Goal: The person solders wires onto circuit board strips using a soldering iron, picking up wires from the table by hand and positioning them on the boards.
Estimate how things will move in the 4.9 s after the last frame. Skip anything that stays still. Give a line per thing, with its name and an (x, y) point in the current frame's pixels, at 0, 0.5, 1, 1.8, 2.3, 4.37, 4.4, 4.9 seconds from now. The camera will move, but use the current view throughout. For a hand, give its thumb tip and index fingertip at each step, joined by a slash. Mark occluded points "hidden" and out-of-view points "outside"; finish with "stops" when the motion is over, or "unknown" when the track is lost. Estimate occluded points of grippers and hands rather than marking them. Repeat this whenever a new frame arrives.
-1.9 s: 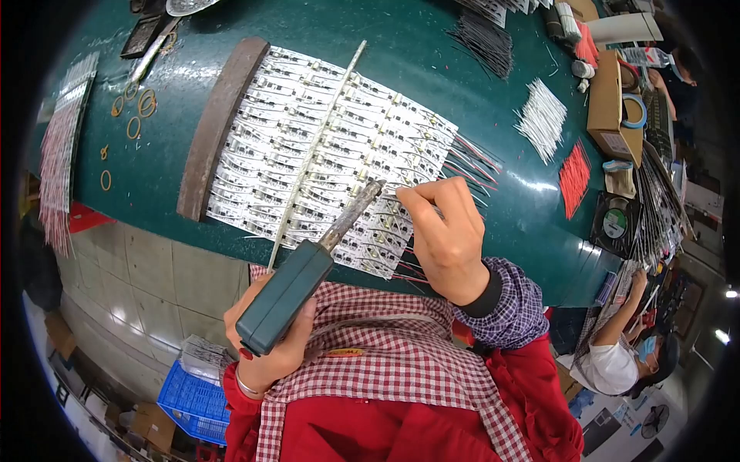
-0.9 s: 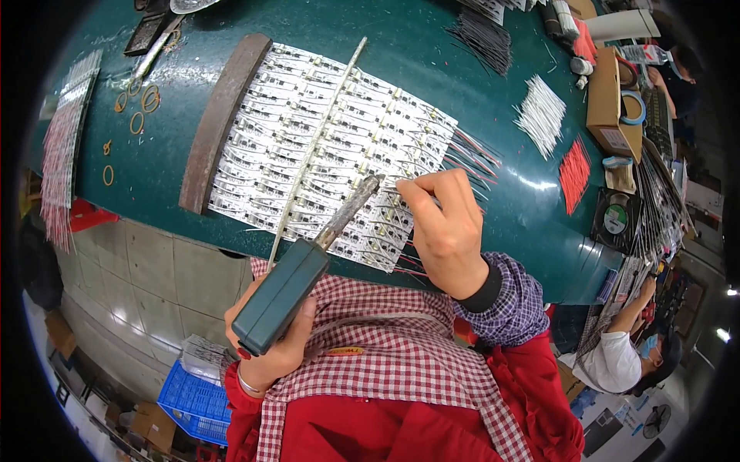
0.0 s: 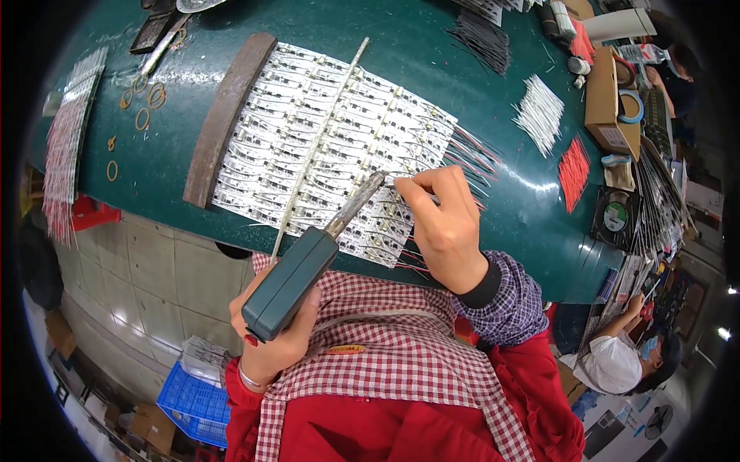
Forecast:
green soldering gun: (304, 262) (308, 258) (292, 266) (296, 272) (301, 271) (294, 296) stops
small bunch of white wires: (399, 180) (397, 179) (397, 179) (392, 193) (390, 193) (388, 205) (388, 205) (383, 218)
left hand: (312, 295)/(301, 273) (317, 291)/(306, 274) (306, 298)/(292, 274) (308, 306)/(294, 281) (309, 306)/(300, 284) (304, 327)/(293, 308) stops
right hand: (414, 202)/(405, 181) (413, 203)/(403, 179) (414, 203)/(404, 178) (411, 216)/(397, 195) (409, 211)/(396, 195) (405, 228)/(395, 208) (405, 228)/(395, 207) (401, 231)/(386, 221)

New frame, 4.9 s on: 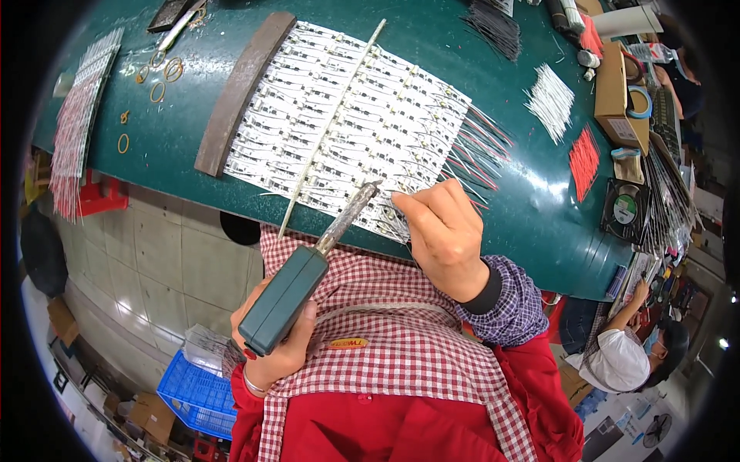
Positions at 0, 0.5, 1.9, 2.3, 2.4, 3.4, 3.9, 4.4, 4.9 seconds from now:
green soldering gun: (298, 278) (305, 278) (298, 292) (302, 289) (302, 291) (292, 302) (296, 304) (283, 311) (188, 276)
small bunch of white wires: (397, 195) (394, 198) (389, 208) (388, 209) (387, 208) (388, 219) (384, 223) (383, 222) hidden
left hand: (307, 308)/(296, 287) (311, 310)/(303, 293) (305, 321)/(298, 303) (310, 319)/(301, 304) (310, 321)/(300, 306) (300, 328)/(291, 310) (304, 331)/(296, 314) (298, 333)/(287, 314) (219, 303)/(200, 277)
right hand: (414, 209)/(400, 197) (413, 210)/(398, 199) (402, 218)/(392, 211) (402, 220)/(391, 210) (402, 220)/(391, 210) (401, 227)/(395, 220) (398, 230)/(390, 223) (395, 229)/(388, 223) (477, 211)/(477, 204)

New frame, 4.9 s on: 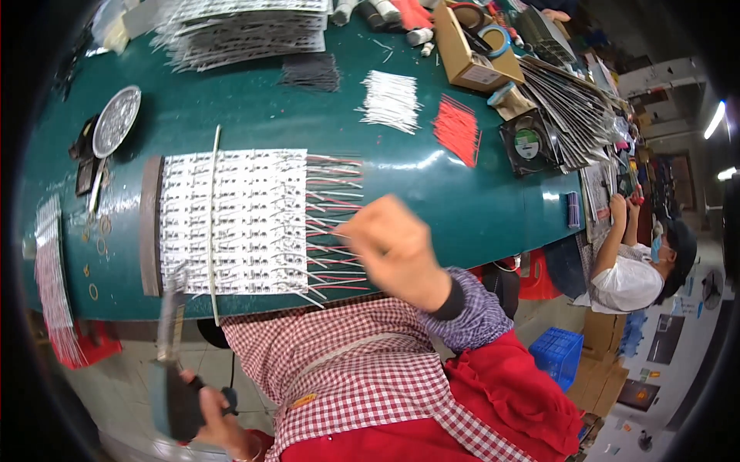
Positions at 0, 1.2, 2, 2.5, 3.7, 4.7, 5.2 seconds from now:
green soldering gun: (171, 375) (160, 272) (153, 272) (208, 249) (219, 250) (223, 255) (224, 257)
small bunch of red wires: hidden (456, 142) (375, 141) (281, 166) (281, 167) (280, 178) (279, 178)
left hand: (202, 390)/(181, 374) (194, 301)/(163, 272) (179, 300)/(150, 271) (224, 279)/(206, 258) (229, 275)/(220, 262) (235, 282)/(224, 266) (236, 283)/(228, 271)
right hand: (351, 235)/(345, 230) (457, 146)/(458, 141) (399, 152)/(380, 144) (301, 171)/(284, 160) (301, 180)/(286, 163) (302, 188)/(285, 172) (298, 191)/(284, 173)

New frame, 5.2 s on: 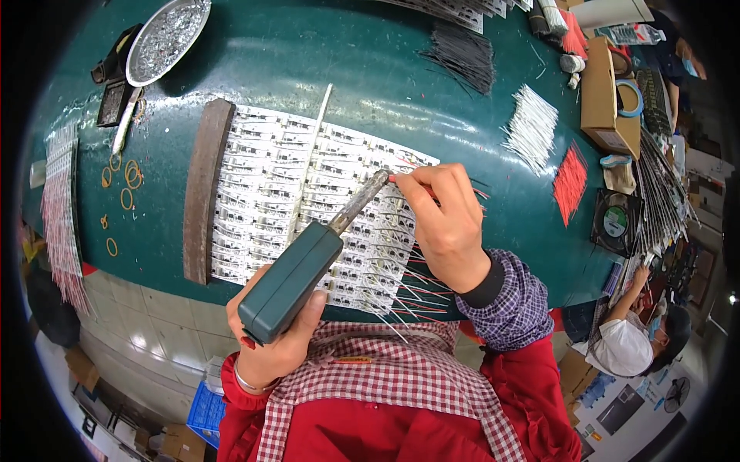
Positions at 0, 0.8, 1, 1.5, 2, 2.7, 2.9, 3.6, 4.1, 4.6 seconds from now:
green soldering gun: (306, 260) (293, 274) (299, 274) (305, 272) (288, 280) (298, 287) (302, 285) (294, 291) (293, 297) (299, 298)
small bunch of red wires: (395, 178) (392, 193) (391, 192) (393, 191) (395, 193) (388, 207) (388, 207) (390, 206) (386, 219) (385, 222)
left hand: (320, 297)/(309, 277) (306, 306)/(292, 284) (310, 308)/(300, 286) (314, 308)/(306, 289) (306, 315)/(290, 290) (310, 320)/(300, 300) (313, 318)/(302, 300) (309, 323)/(297, 303) (304, 327)/(293, 310) (309, 330)/(299, 311)
right hand: (412, 200)/(406, 178) (415, 208)/(402, 195) (416, 208)/(402, 195) (414, 210)/(404, 193) (411, 211)/(407, 193) (409, 225)/(401, 207) (409, 225)/(399, 207) (408, 225)/(400, 207) (410, 233)/(396, 223) (406, 238)/(399, 222)

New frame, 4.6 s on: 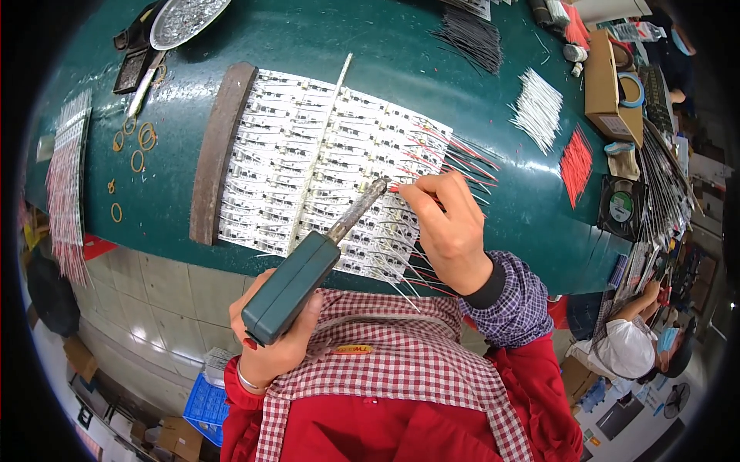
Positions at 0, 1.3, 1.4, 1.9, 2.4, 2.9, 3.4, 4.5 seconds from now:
green soldering gun: (305, 266) (301, 281) (303, 281) (300, 281) (293, 288) (302, 292) (293, 293) (304, 290)
small bunch of red wires: (395, 189) (390, 202) (390, 202) (389, 200) (391, 211) (388, 214) stops
left hand: (314, 300)/(305, 279) (311, 313)/(300, 292) (311, 314)/(301, 293) (313, 313)/(302, 292) (307, 319)/(296, 296) (311, 323)/(300, 303) (307, 324)/(295, 304) (313, 320)/(304, 303)
right hand: (416, 208)/(409, 189) (411, 217)/(402, 203) (415, 215)/(399, 202) (416, 217)/(397, 201) (412, 223)/(403, 210) (413, 230)/(397, 217) (408, 225)/(394, 216) (406, 231)/(396, 214)

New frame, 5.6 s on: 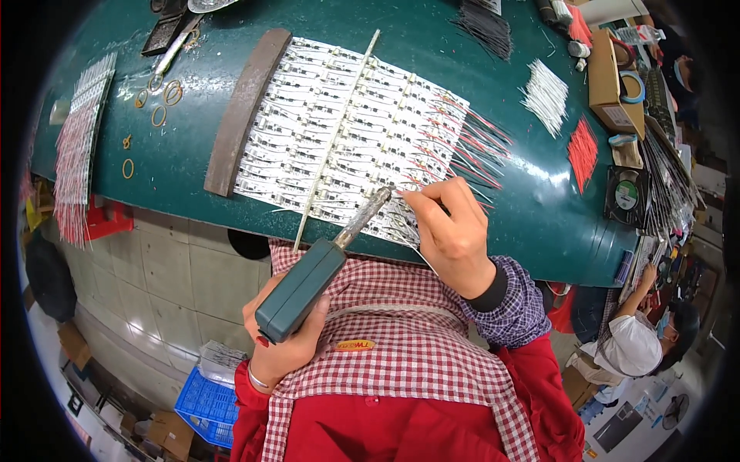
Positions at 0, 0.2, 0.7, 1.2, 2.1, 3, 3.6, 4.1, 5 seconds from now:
green soldering gun: (314, 271) (318, 269) (307, 277) (307, 283) (302, 281) (279, 269) (269, 272) (268, 282) (310, 291)
single red wire: hidden hidden hidden hidden hidden hidden (571, 161) (535, 162) (392, 218)
left hand: (322, 305)/(311, 282) (324, 302)/(315, 282) (319, 307)/(307, 287) (320, 314)/(309, 294) (321, 315)/(311, 297) (300, 295)/(289, 271) (293, 298)/(282, 275) (290, 306)/(277, 286) (322, 321)/(313, 309)
right hand: (424, 211)/(412, 195) (425, 210)/(413, 195) (423, 208)/(412, 193) (417, 215)/(411, 205) (423, 218)/(416, 207) (567, 159)/(570, 159) (571, 162)/(573, 159) (540, 174)/(542, 168) (407, 230)/(400, 221)

